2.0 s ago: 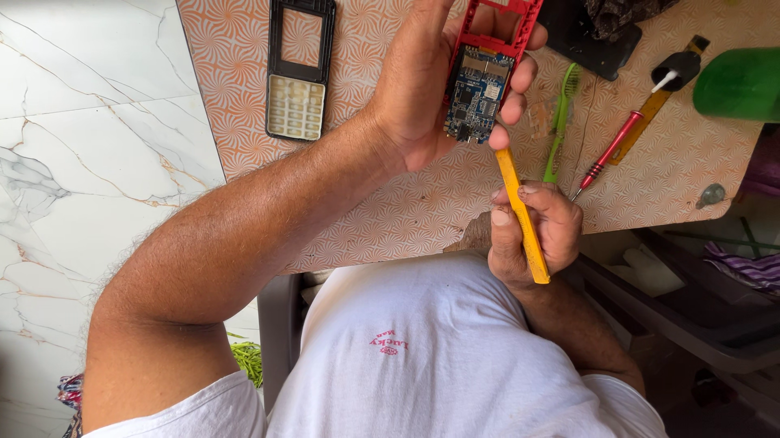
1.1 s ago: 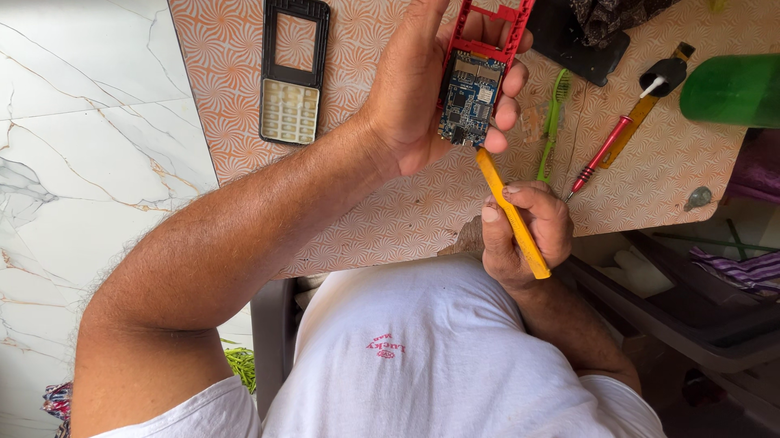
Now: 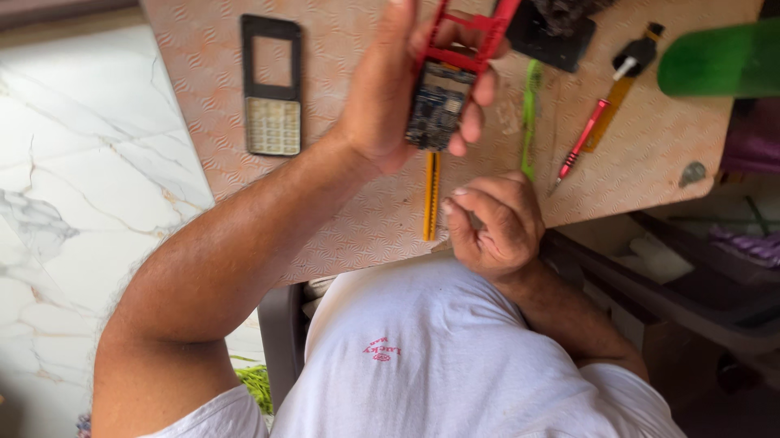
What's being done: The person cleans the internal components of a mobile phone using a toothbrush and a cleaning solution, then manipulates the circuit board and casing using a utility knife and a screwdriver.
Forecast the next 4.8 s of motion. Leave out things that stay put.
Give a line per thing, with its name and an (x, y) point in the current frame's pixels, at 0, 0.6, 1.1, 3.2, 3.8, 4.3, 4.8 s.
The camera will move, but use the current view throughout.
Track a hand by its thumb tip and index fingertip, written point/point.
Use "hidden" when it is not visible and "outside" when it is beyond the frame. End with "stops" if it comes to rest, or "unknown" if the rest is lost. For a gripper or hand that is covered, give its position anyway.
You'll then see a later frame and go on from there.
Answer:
red phone frame with circuit board: (451, 71) (458, 58) (442, 51) (438, 59) (407, 50) (379, 35) (398, 41)
green toothbrush: (529, 125) (540, 142) (597, 180) hidden (657, 128) outside outside
green plastic bottle: (725, 63) (725, 63) (725, 63) hidden (570, 88) (544, 83) (544, 83)
left hand: outside/(491, 48) outside/(490, 58) outside/(474, 57) outside/(471, 59) (391, 22)/(449, 30) (378, 18)/(435, 8) (401, 24)/(449, 13)
right hand: (448, 198)/(461, 192) (538, 146)/(562, 131) (598, 188)/(594, 165) unknown

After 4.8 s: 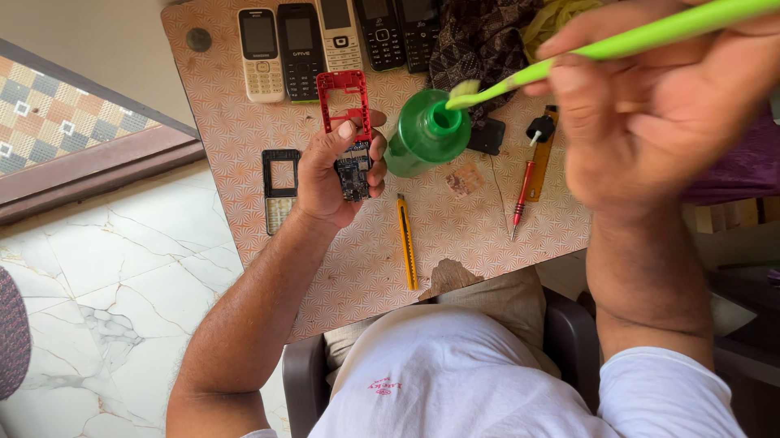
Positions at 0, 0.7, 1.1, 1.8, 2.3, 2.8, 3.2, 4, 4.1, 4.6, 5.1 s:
red phone frame with circuit board: (349, 136) (341, 128) (341, 134) (340, 133) (340, 134) (342, 133) (344, 133) (341, 124) (340, 124) (321, 138) (327, 134)
green toothbrush: (609, 49) (464, 92) (429, 124) (425, 129) (425, 132) (430, 129) (430, 127) (568, 72) (568, 74) (418, 208) (406, 214)
left hand: (344, 125)/(379, 118) (336, 115)/(368, 111) (337, 120)/(368, 113) (332, 117)/(369, 112) (331, 117)/(368, 112) (333, 116)/(371, 111) (335, 115)/(371, 108) (330, 106)/(371, 106) (313, 102)/(368, 106) (245, 118)/(351, 113) (256, 114)/(355, 110)
right hand: (571, 69)/(678, 1) (492, 110)/(588, 8) (487, 123)/(542, 39) (493, 132)/(525, 70) (498, 146)/(520, 101) (502, 138)/(512, 101) (503, 136)/(505, 104) (583, 197)/(586, 196) (584, 207)/(584, 208) (501, 246)/(488, 250) (478, 244)/(470, 252)

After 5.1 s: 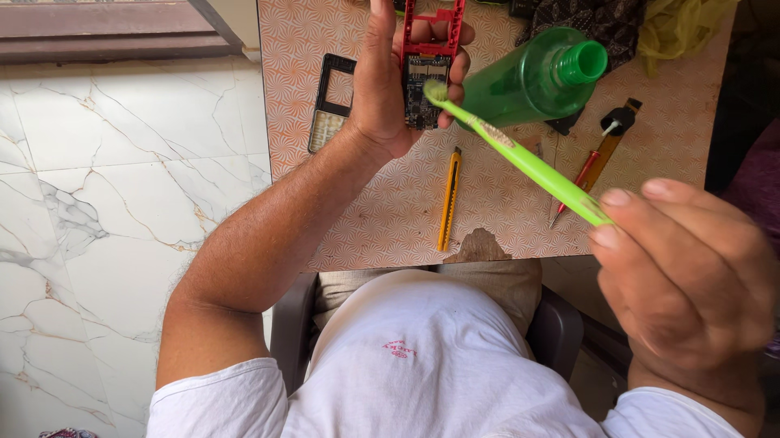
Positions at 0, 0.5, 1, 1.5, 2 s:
red phone frame with circuit board: (430, 50) (443, 51) (448, 55) (450, 56) (462, 49)
green toothbrush: (524, 161) (755, 75) (750, 124) (739, 136) (759, 89)
left hand: outside/(467, 35) outside/(477, 43) outside/(486, 45) outside/(493, 38) (452, 30)/(490, 42)
right hand: (595, 218)/(595, 222) (647, 240)/(653, 236) (702, 251)/(709, 243) (737, 240)/(745, 227) outside

